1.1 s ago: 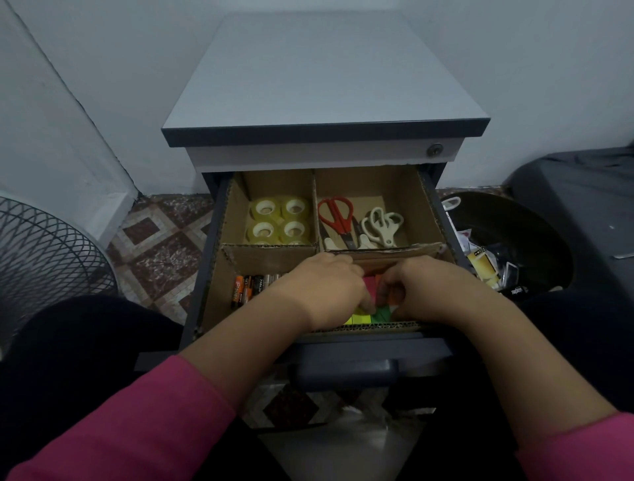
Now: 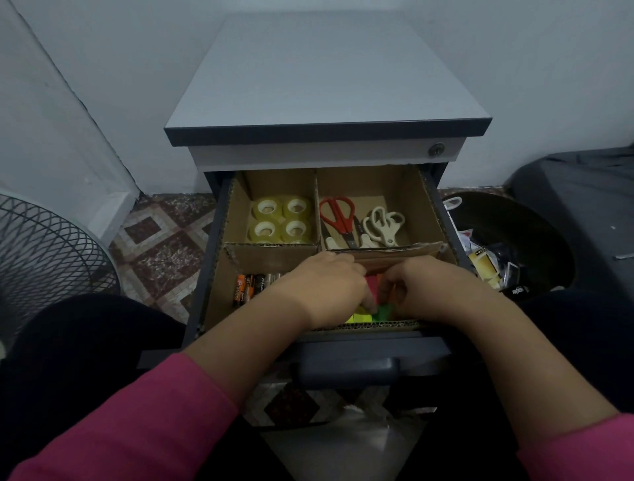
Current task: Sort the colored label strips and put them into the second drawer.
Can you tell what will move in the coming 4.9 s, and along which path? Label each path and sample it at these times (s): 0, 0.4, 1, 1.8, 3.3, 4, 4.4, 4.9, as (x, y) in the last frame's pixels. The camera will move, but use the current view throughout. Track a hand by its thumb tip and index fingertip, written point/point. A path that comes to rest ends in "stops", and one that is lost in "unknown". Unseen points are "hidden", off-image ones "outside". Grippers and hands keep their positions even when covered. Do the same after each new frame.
left hand: (360, 287)/(392, 297) (361, 284)/(397, 295) (358, 283)/(397, 294) (344, 282)/(365, 288) (350, 278)/(395, 277) (357, 276)/(397, 278) (355, 278)/(399, 276) (359, 280)/(399, 286)
right hand: (390, 310)/(376, 300) (394, 309)/(388, 303) (399, 300)/(390, 300) (415, 292)/(412, 295) (404, 282)/(399, 284) (401, 281)/(405, 290) (398, 298)/(392, 293) (399, 306)/(387, 304)

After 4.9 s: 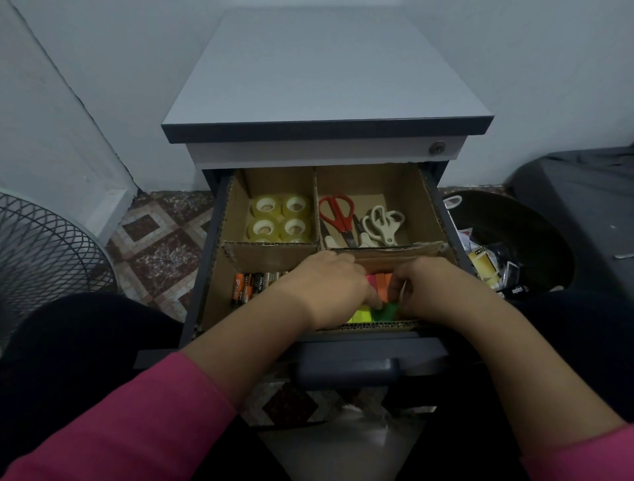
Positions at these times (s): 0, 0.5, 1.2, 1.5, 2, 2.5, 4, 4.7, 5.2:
gray drawer with cardboard dividers: (333, 348) (333, 348) (333, 348) (333, 348) (333, 348) (333, 348) (330, 261) (328, 206) (326, 197)
left hand: (358, 280)/(398, 286) (352, 282)/(392, 292) (355, 258)/(377, 258) (335, 229)/(357, 227) (347, 240)/(363, 237) (332, 282)/(334, 289) (329, 282)/(319, 248) (295, 244)/(305, 216) (299, 201)/(306, 164)
right hand: (399, 306)/(387, 304) (402, 309)/(395, 299) (397, 281)/(389, 283) (389, 282)/(373, 275) (388, 280)/(373, 278) (342, 327)/(340, 315) (351, 277)/(337, 261) (349, 211)/(334, 194) (346, 209)/(331, 164)

